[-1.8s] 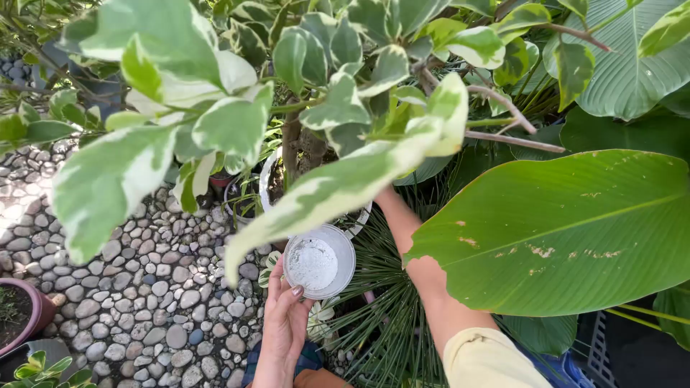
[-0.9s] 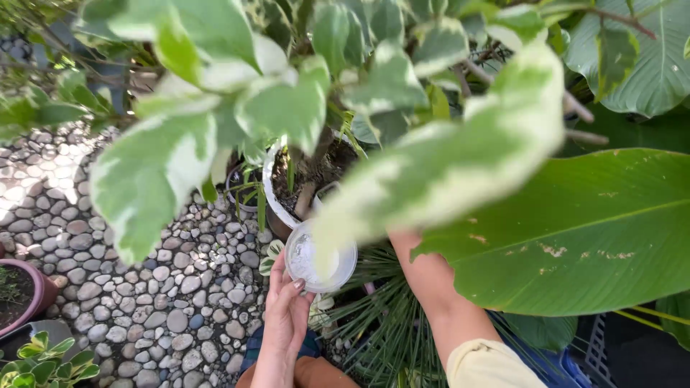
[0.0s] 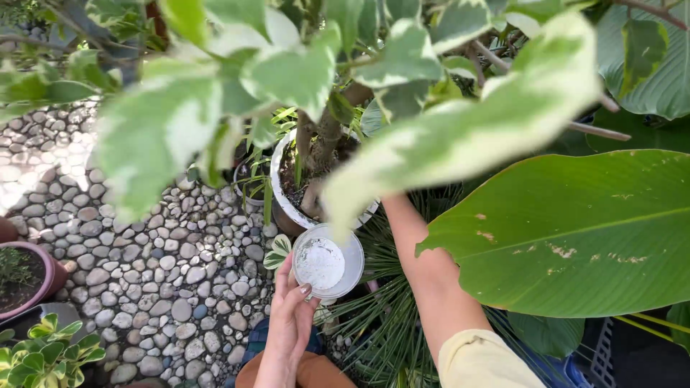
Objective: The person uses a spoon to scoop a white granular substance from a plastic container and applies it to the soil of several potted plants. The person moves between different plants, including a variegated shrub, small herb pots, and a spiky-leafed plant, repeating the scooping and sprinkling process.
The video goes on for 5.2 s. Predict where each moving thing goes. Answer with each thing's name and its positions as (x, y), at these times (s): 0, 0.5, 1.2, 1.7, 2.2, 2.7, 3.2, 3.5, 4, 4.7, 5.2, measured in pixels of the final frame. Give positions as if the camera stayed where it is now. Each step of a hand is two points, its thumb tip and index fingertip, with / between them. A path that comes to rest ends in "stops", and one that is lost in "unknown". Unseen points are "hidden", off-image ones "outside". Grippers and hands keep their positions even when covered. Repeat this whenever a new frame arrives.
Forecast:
clear plastic container of white granules: (328, 261) (301, 264) (280, 258) (255, 250) (267, 249) (257, 235) (213, 235) (194, 245) (209, 243) (213, 247) (218, 248)
metal spoon: hidden (376, 178) (269, 268) (276, 259) (269, 246) (274, 242) (310, 207) (304, 205) (294, 200) (292, 199) (292, 191)
left hand: (305, 287)/(294, 253) (279, 295)/(265, 260) (259, 282)/(249, 243) (225, 270)/(223, 234) (240, 271)/(241, 225) (229, 256)/(226, 218) (180, 261)/(177, 224) (159, 274)/(158, 236) (173, 269)/(175, 227) (173, 273)/(178, 230) (179, 277)/(186, 233)
right hand: (366, 174)/(361, 164) (388, 202)/(384, 190) (297, 299)/(284, 279) (299, 287)/(289, 265) (293, 271)/(282, 254) (301, 273)/(290, 252) (319, 226)/(316, 212) (315, 215)/(311, 206) (308, 219)/(304, 207) (303, 220)/(299, 210) (302, 203)/(299, 193)

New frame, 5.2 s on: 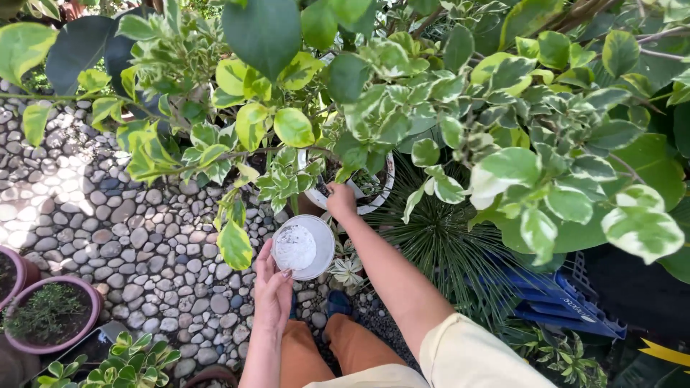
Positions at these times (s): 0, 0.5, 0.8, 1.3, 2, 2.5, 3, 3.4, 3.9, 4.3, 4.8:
clear plastic container of white granules: (303, 247) (306, 252) (305, 253) (316, 259) (321, 264) (307, 248) (338, 255) (348, 258) (220, 271) (71, 296) (75, 298)
metal spoon: (322, 185) (327, 189) (326, 194) (330, 193) (338, 197) (346, 200) (331, 258) (345, 270) (215, 279) (74, 292) (56, 276)
left hand: (286, 274)/(271, 240) (289, 277)/(274, 243) (289, 280)/(275, 246) (298, 283)/(284, 249) (307, 290)/(292, 256) (293, 277)/(276, 247) (328, 283)/(306, 252) (338, 287)/(311, 257) (220, 307)/(189, 284) (80, 328)/(46, 322) (90, 318)/(67, 321)
right hand: (333, 194)/(328, 186) (339, 203)/(334, 194) (338, 215)/(334, 204) (340, 215)/(334, 205) (339, 207)/(333, 195) (368, 219)/(359, 206) (360, 268)/(343, 263) (372, 279)/(353, 273) (246, 278)/(227, 280) (117, 274)/(96, 277) (87, 260)/(73, 264)

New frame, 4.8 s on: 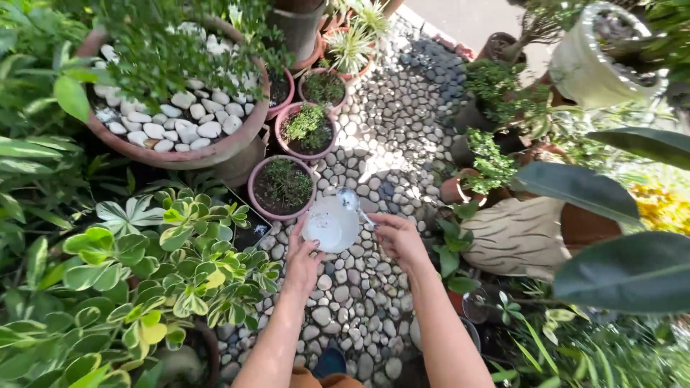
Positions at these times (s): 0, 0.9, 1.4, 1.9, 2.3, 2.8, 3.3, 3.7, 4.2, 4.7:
clear plastic container of white granules: (331, 224) (326, 228) (329, 235) (325, 241) (329, 244) (329, 239) (324, 244) (326, 244) (322, 230) (329, 233)
metal spoon: (356, 207) (320, 166) (318, 170) (317, 183) (319, 178) (319, 174) (317, 175) (315, 173) (321, 175) (344, 204)
left hand: (314, 245)/(303, 220) (312, 243)/(304, 221) (314, 252)/(306, 228) (311, 255)/(303, 234) (314, 259)/(307, 235) (315, 254)/(308, 235) (310, 260)/(304, 240) (312, 259)/(305, 238) (309, 246)/(302, 227) (318, 248)/(308, 230)
right hand: (377, 230)/(368, 217) (327, 172)/(321, 166) (328, 176)/(319, 171) (328, 191)/(321, 182) (329, 190)/(322, 178) (331, 185)/(323, 178) (326, 186)/(320, 180) (327, 185)/(319, 176) (330, 185)/(323, 178) (370, 205)/(358, 200)

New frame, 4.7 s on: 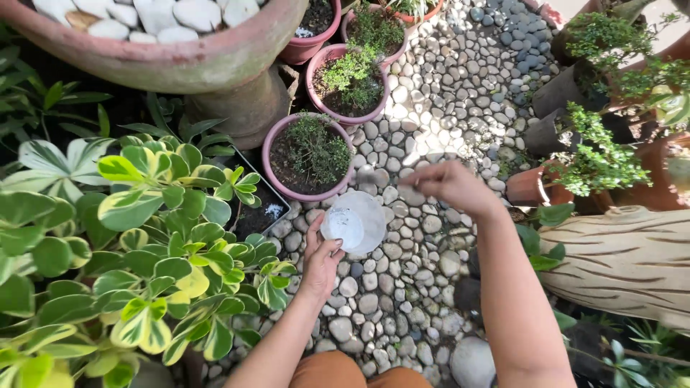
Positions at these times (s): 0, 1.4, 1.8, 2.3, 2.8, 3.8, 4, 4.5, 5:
clear plastic container of white granules: (354, 222) (468, 188) (480, 123) (450, 69) (433, 166) (408, 146) (414, 145) (414, 136) (408, 141)
metal spoon: (382, 181) (533, 190) (531, 126) (467, 34) (340, 14) hidden hidden hidden (389, 9)
left hand: (335, 243)/(323, 214) (446, 224)/(394, 164) (455, 148)/(405, 101) (432, 90)/(386, 63) (420, 182)/(384, 159) (394, 162)/(366, 142) (398, 161)/(371, 141) (402, 153)/(373, 131) (398, 158)/(365, 134)
right hand: (423, 186)/(404, 177) (589, 259)/(561, 218) (585, 196)/(571, 161) (516, 74)/(489, 61) (365, 35)/(355, 25) (341, 33)/(343, 31) (340, 26)/(341, 26) (342, 21)/(336, 20) (421, 29)/(407, 24)

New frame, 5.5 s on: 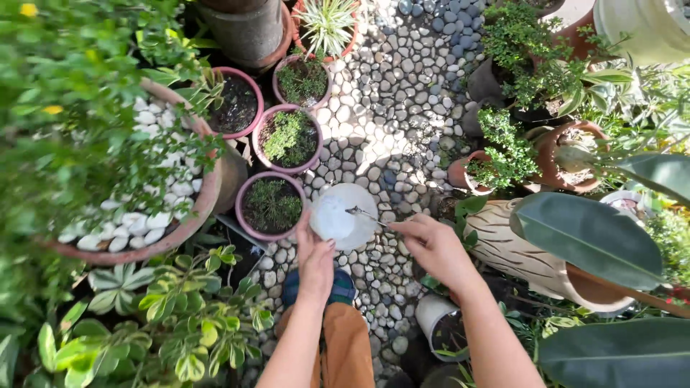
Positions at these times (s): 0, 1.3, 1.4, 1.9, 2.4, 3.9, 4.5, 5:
clear plastic container of white granules: (344, 216) (206, 314) (161, 341) outside outside outside outside outside
metal spoon: (364, 214) (235, 317) (187, 329) hidden hidden hidden hidden hidden
left hand: (330, 244)/(311, 208) (192, 359)/(158, 311) outside/(120, 346) outside outside outside outside outside/(111, 385)
right hand: (404, 239)/(389, 225) (285, 334)/(265, 315) (241, 347)/(222, 328) (44, 265)/(55, 259) (98, 266)/(93, 235) (255, 310)/(252, 285) (268, 335)/(260, 312) (231, 283)/(223, 264)

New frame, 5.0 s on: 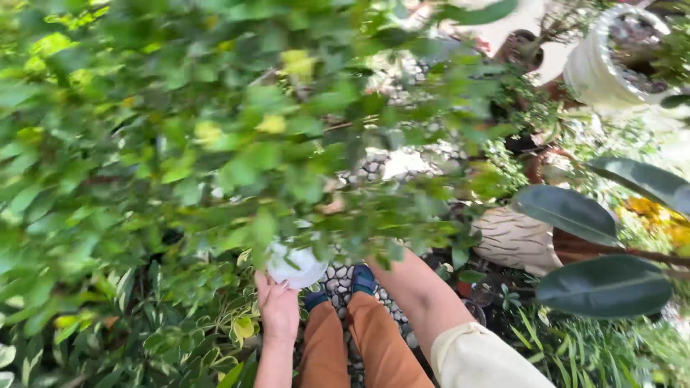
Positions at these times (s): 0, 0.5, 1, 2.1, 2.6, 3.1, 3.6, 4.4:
clear plastic container of white granules: (295, 262) (396, 241) (470, 275) (490, 290) (465, 304) (459, 303) (457, 307) (462, 310)
metal spoon: hidden (427, 244) (473, 270) (492, 295) (488, 313) (483, 301) (485, 300) (481, 295)
left hand: (283, 285)/(268, 257) (381, 265)/(366, 228) (456, 289)/(447, 253) (475, 295)/(474, 268) (453, 309)/(453, 285) (449, 308)/(448, 285) (448, 310)/(446, 288) (452, 314)/(452, 290)
right hand: (331, 212)/(323, 202) (460, 274)/(451, 258) (483, 306)/(479, 287) (492, 324)/(497, 312) (482, 327)/(486, 321) (474, 310)/(479, 303) stops

